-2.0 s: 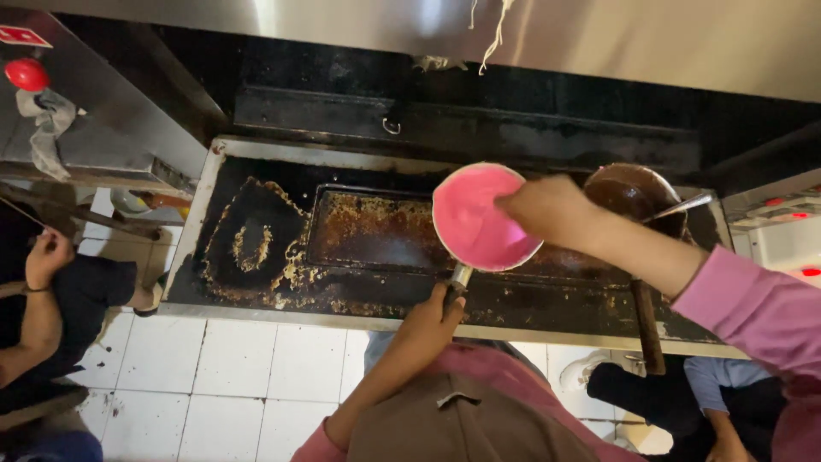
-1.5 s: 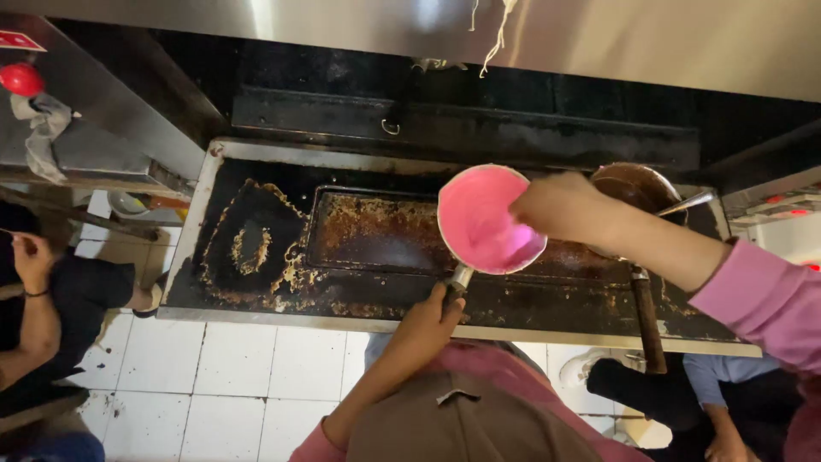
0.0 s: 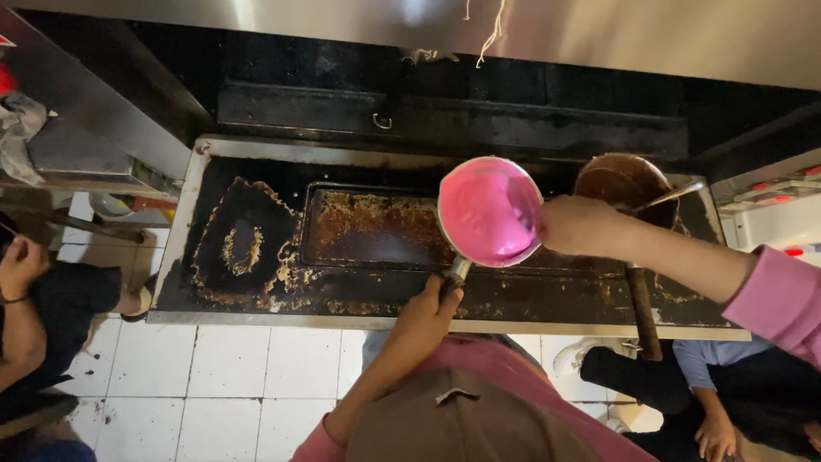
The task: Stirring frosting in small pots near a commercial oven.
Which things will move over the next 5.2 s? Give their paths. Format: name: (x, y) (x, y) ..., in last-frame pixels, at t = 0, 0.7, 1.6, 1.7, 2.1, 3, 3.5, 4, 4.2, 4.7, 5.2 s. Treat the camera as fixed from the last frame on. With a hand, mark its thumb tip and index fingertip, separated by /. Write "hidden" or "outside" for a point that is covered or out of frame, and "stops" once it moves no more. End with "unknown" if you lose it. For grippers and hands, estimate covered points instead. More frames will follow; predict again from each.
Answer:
metal spoon coated in pink frosting: (523, 212) (515, 184) (455, 191) (448, 191) (503, 229) (490, 219) (490, 193) (498, 228) (490, 192) (493, 203) (510, 212)
right hand: (549, 232)/(557, 233) (536, 206)/(535, 205) (494, 183)/(500, 184) (482, 200)/(482, 195) (518, 233)/(510, 225) (512, 219)/(500, 208) (515, 189)/(510, 182) (519, 229)/(516, 229) (512, 197)/(508, 189) (504, 202)/(513, 199) (511, 214)/(525, 214)

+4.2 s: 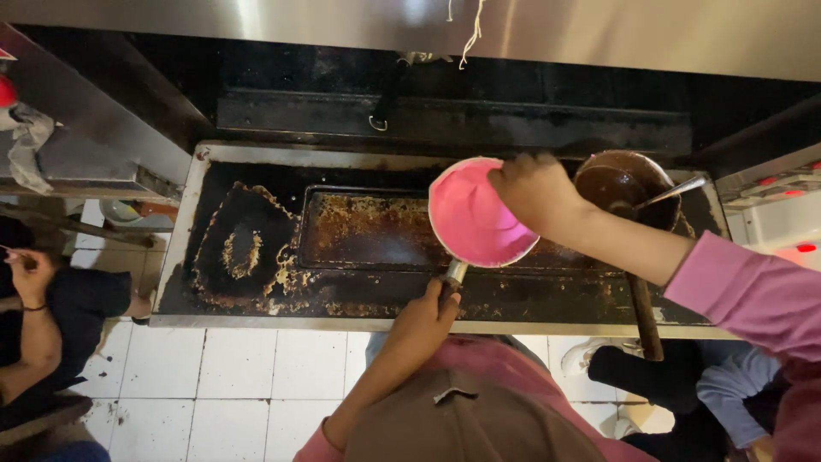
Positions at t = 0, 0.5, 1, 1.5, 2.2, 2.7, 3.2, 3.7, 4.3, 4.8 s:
metal spoon coated in pink frosting: (489, 190) (493, 201) (510, 210) (514, 199) (497, 226) (492, 215) (512, 215) (499, 216) (506, 211) (498, 212)
right hand: (511, 194)/(507, 187) (504, 200)/(512, 197) (510, 212)/(525, 211) (533, 212)/(537, 207) (513, 220)/(523, 219) (499, 219)/(513, 219) (508, 200)/(524, 208) (507, 220)/(521, 218) (515, 204)/(524, 204) (510, 214)/(520, 213)

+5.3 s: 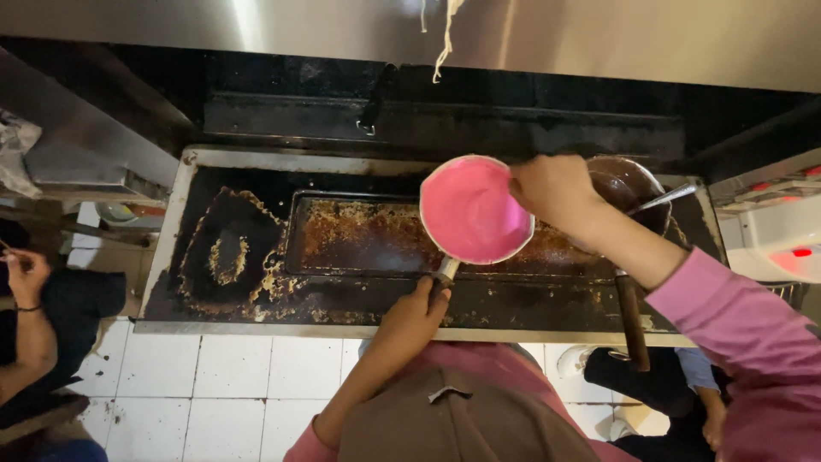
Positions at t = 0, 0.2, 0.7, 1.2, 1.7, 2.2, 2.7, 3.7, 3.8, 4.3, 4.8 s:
metal spoon coated in pink frosting: (507, 196) (492, 223) (500, 189) (491, 188) (491, 190) (486, 202) (491, 206) (500, 207) (491, 214) (492, 216) (501, 214)
right hand: (505, 196)/(515, 197) (511, 221)/(518, 221) (521, 186)/(526, 180) (503, 183)/(503, 176) (504, 186)/(513, 189) (494, 207)/(512, 201) (497, 205)/(517, 204) (498, 202)/(515, 199) (497, 210)/(512, 205) (497, 210)/(509, 205) (507, 211)/(517, 205)

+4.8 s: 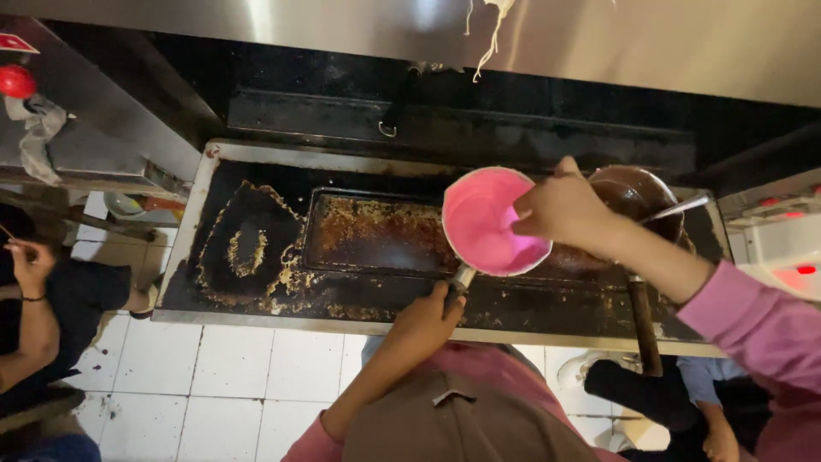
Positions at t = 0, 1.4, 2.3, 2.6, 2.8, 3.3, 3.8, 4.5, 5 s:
metal spoon coated in pink frosting: (516, 218) (511, 206) (519, 219) (513, 223) (515, 214) (514, 216) (518, 219) (517, 213) (520, 196)

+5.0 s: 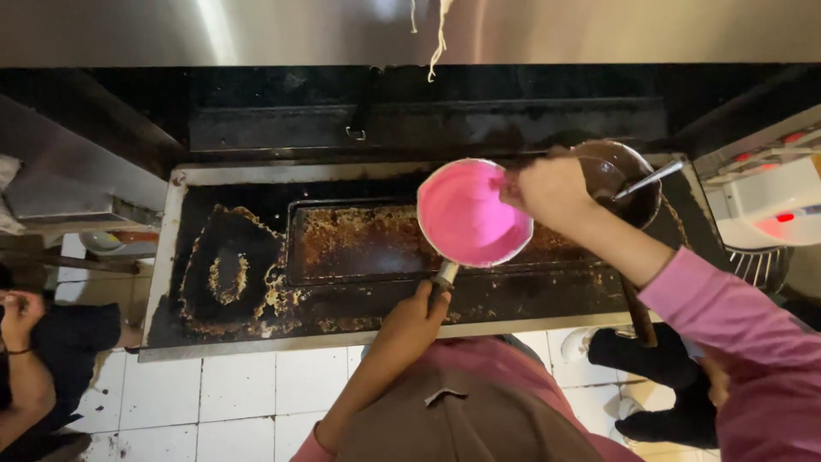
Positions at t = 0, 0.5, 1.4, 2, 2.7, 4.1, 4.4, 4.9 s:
metal spoon coated in pink frosting: (496, 187) (490, 189) (499, 234) (487, 227) (496, 224) (543, 137) (505, 207) (498, 202)
right hand: (496, 213)/(506, 204) (495, 193)/(509, 195) (515, 233)/(527, 239) (495, 225)/(509, 225) (501, 231)/(519, 231) (595, 163)/(617, 172) (526, 212)/(528, 200) (495, 248)/(502, 241)

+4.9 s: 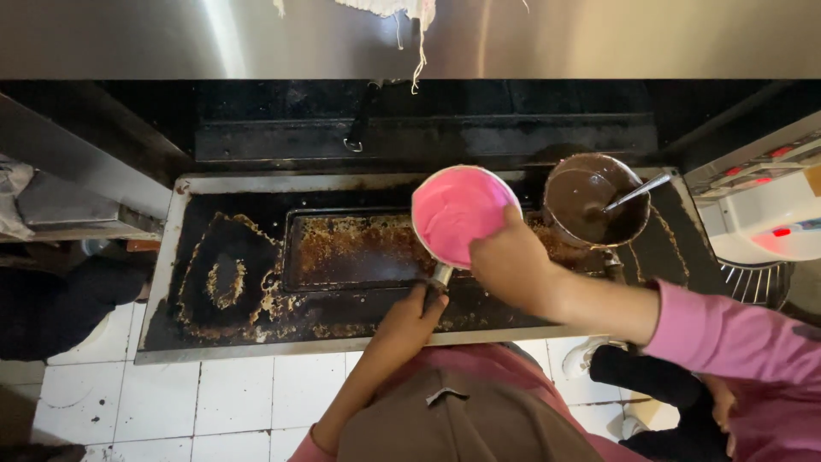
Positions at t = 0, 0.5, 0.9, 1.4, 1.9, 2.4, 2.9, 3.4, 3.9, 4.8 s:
metal spoon coated in pink frosting: (493, 209) (487, 205) (471, 208) (484, 211) (489, 224) (474, 206) (478, 246) (477, 237) (502, 228) (476, 236)
left hand: (444, 299)/(431, 292) (445, 298)/(432, 293) (445, 300)/(431, 296) (448, 303)/(431, 292) (447, 300)/(432, 296) (445, 301)/(430, 292) (432, 303)/(421, 291) (427, 299)/(418, 285) stops
right hand: (491, 253)/(497, 246) (502, 210)/(493, 201) (496, 212)/(484, 207) (487, 202)/(496, 208) (498, 223)/(512, 218) (479, 221)/(492, 214) (484, 253)/(500, 261) (477, 248)/(491, 253) (497, 234)/(512, 241) (477, 247)/(492, 247)

